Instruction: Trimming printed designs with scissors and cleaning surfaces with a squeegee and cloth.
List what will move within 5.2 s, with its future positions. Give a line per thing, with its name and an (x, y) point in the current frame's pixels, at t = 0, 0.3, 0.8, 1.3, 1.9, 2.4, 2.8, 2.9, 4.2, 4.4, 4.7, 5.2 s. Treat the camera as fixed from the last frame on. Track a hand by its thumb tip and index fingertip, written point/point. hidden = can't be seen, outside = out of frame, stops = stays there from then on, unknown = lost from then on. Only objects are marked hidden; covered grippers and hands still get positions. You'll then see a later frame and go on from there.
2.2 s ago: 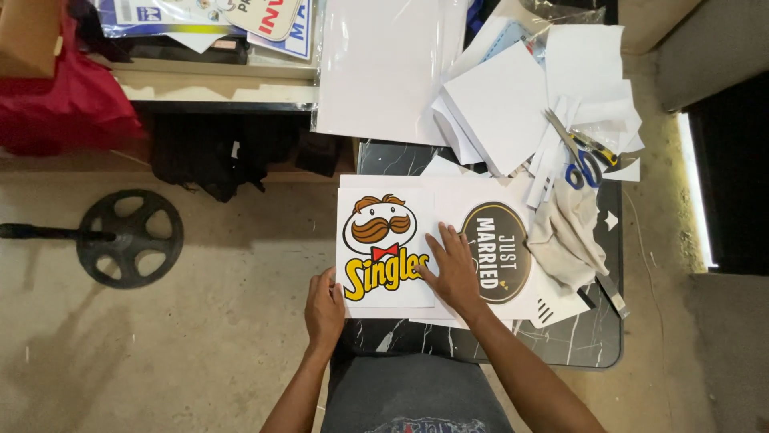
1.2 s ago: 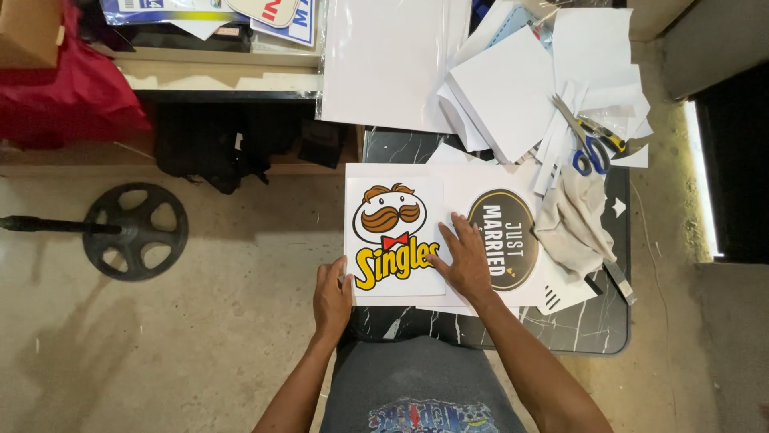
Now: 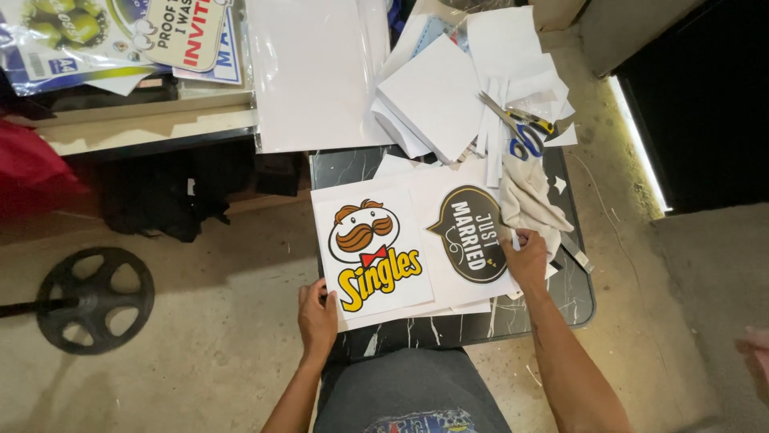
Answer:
Singles logo sticker sheet: (376, 250) (379, 257) (417, 257) (410, 254) (403, 247) (397, 252) stops
left hand: (332, 295)/(326, 282) (336, 293)/(324, 276) (379, 307)/(374, 277) (343, 259)/(348, 259) (365, 276)/(374, 277) stops
right hand: (501, 240)/(521, 233) (438, 258)/(450, 238) (376, 273)/(386, 238) (391, 295)/(376, 278) (376, 287)/(380, 277) (377, 280)/(377, 276) stops

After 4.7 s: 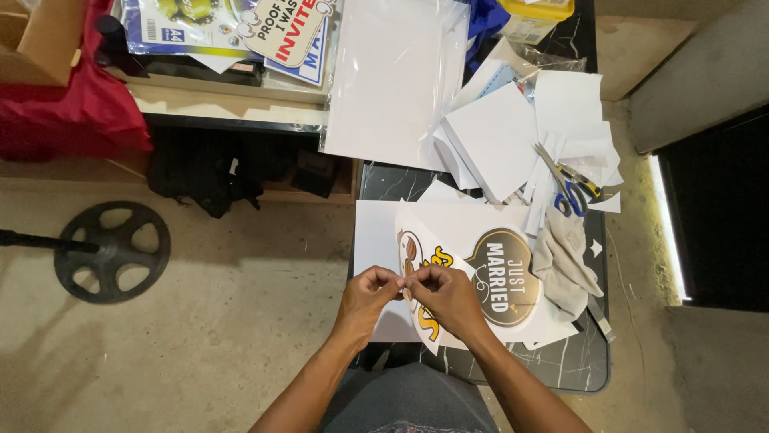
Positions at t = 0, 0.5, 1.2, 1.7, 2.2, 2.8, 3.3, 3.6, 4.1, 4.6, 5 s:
Singles logo sticker sheet: (428, 263) (427, 264) (427, 263) (433, 262) (392, 220) (387, 253) (390, 254) (381, 255) stops
left hand: (402, 280)/(402, 283) (403, 282)/(402, 284) (400, 280)/(401, 283) (398, 280)/(400, 283) (384, 275)/(385, 274) (429, 285)/(423, 281) (429, 283)/(422, 282) (426, 274)/(419, 273) (420, 275)/(412, 279) (423, 248)/(416, 254) (414, 248)/(412, 245)
right hand: (410, 284)/(409, 284) (408, 285)/(408, 287) (409, 282)/(407, 285) (406, 283)/(407, 286) (402, 277)/(404, 278) (446, 285)/(447, 278) (433, 278)/(440, 272) (435, 274)/(438, 262) (433, 249)/(437, 240) (438, 247)/(437, 238) (442, 248)/(439, 241)

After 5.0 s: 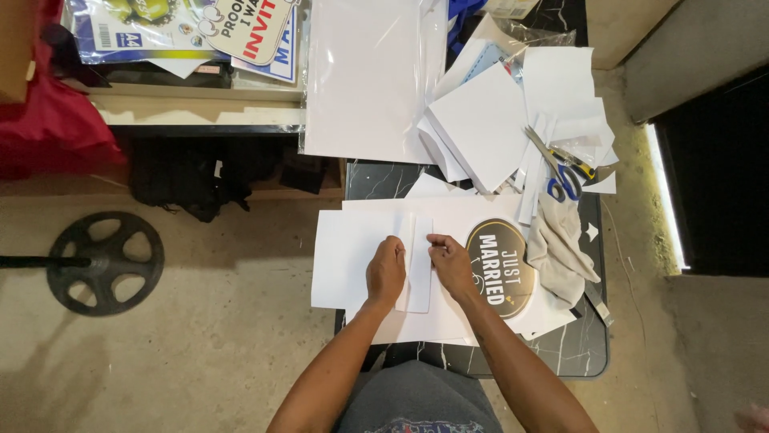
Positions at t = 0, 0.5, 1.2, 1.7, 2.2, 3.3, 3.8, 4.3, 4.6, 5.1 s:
Singles logo sticker sheet: (368, 259) (368, 260) (370, 264) (370, 266) (370, 266) (365, 267) (393, 286) (405, 273) (401, 276) (397, 276)
left hand: (402, 251)/(400, 248) (406, 276)/(405, 244) (407, 285)/(405, 250) (401, 282)/(404, 253) (403, 281)/(402, 249) (415, 286)/(406, 251) (387, 279)/(407, 266) (346, 245)/(366, 245) (354, 267)/(346, 253) (373, 292)/(367, 257)
right hand: (431, 248)/(428, 240) (425, 251)/(425, 235) (415, 256)/(412, 225) (412, 258)/(410, 224) (412, 266)/(408, 225) (443, 284)/(462, 256) (448, 274)/(470, 211) (440, 245)/(441, 247) (429, 243)/(439, 249) (453, 251)/(461, 242)

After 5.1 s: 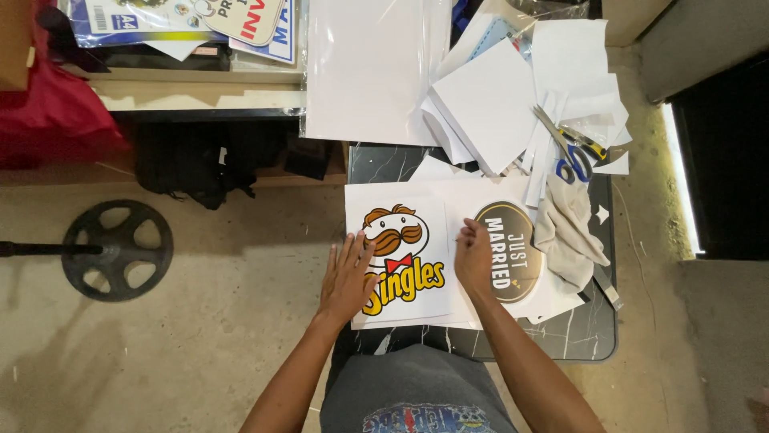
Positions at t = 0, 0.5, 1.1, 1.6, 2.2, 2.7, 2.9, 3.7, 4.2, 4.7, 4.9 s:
left hand: (378, 276)/(372, 240) (379, 276)/(373, 239) (378, 273)/(373, 238) (376, 272)/(373, 236) (378, 272)/(374, 236) (378, 272)/(373, 236) (383, 263)/(379, 230) (368, 240)/(366, 209) (369, 240)/(359, 205) (351, 244)/(339, 233) (353, 242)/(339, 230)
right hand: (459, 234)/(468, 224) (419, 273)/(425, 239) (403, 258)/(409, 223) (397, 252)/(399, 219) (397, 251)/(396, 216) (398, 251)/(396, 215) (397, 253)/(396, 213) (390, 250)/(392, 215) (421, 236)/(430, 202) (494, 229)/(510, 204) (550, 236)/(587, 213)

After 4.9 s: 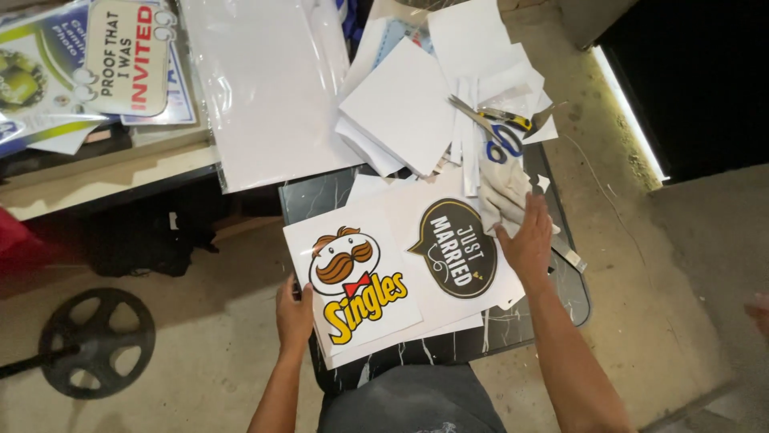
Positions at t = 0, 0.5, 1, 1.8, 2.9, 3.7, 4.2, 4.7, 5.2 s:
Singles logo sticker sheet: (356, 281) (352, 288) (356, 286) (366, 293) (367, 271) (413, 275) (417, 270) (415, 259) (412, 263)
white board with Just Married print: (406, 267) (402, 274) (402, 273) (413, 277) (346, 205) (360, 290) (366, 279) stops
beige cloth: (506, 192) (540, 185) (462, 119) stops
white squeegee with black edge: (514, 296) (514, 296) (514, 296) (540, 294) (598, 278) (569, 230) (597, 205) (574, 264) (449, 329)
left hand: (309, 286)/(294, 276) (311, 288)/(294, 278) (312, 292)/(294, 281) (370, 226)/(357, 204) (266, 217)/(269, 206) (368, 354)/(354, 341) (377, 334)/(367, 317) (390, 325)/(373, 285) (378, 308)/(368, 280)
right hand: (496, 226)/(522, 196) (575, 173)/(568, 168) (524, 225)/(528, 209) (560, 305)/(557, 301) (633, 276)/(607, 272) (595, 233)/(580, 230) (635, 218)/(621, 210) (604, 257)/(591, 248) (455, 348)/(426, 330)

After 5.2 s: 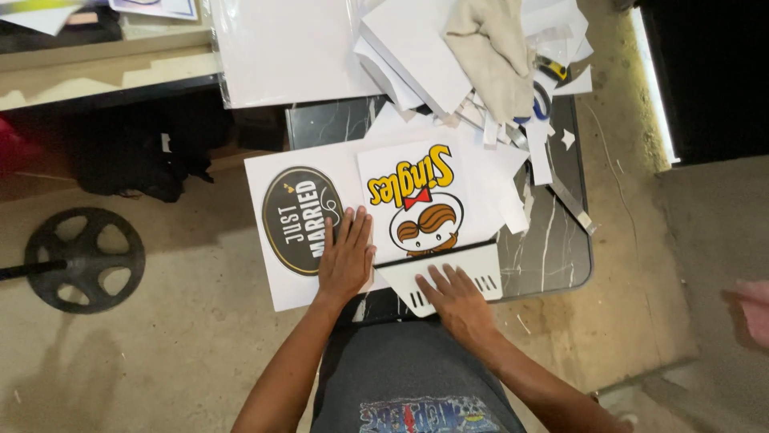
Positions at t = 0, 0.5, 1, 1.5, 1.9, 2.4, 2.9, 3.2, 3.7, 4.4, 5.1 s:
Singles logo sticker sheet: (416, 204) (416, 204) (416, 204) (416, 204) (416, 202) (428, 212) (454, 272) (449, 269) (442, 213) (428, 202) (419, 192)
white squeegee with black edge: (442, 277) (442, 298) (439, 274) (434, 269) (435, 272) (435, 272) (481, 299) (479, 291) (431, 258) (426, 246) (421, 235)
left hand: (372, 247)/(365, 216) (372, 244)/(365, 214) (373, 245)/(368, 215) (371, 246)/(367, 217) (362, 225)/(359, 209) (360, 209)/(373, 210) (408, 244)/(401, 230) (404, 241)/(399, 238) (398, 207)/(399, 199) (389, 195)/(388, 189) (380, 177)/(380, 170)
right hand: (445, 297)/(418, 276) (448, 316)/(426, 290) (441, 296)/(417, 275) (436, 289)/(416, 269) (439, 298)/(419, 269) (441, 301)/(419, 270) (437, 302)/(430, 278) (433, 299)/(431, 280) (433, 289)/(414, 257) (425, 277)/(410, 245) (419, 275)/(407, 237)

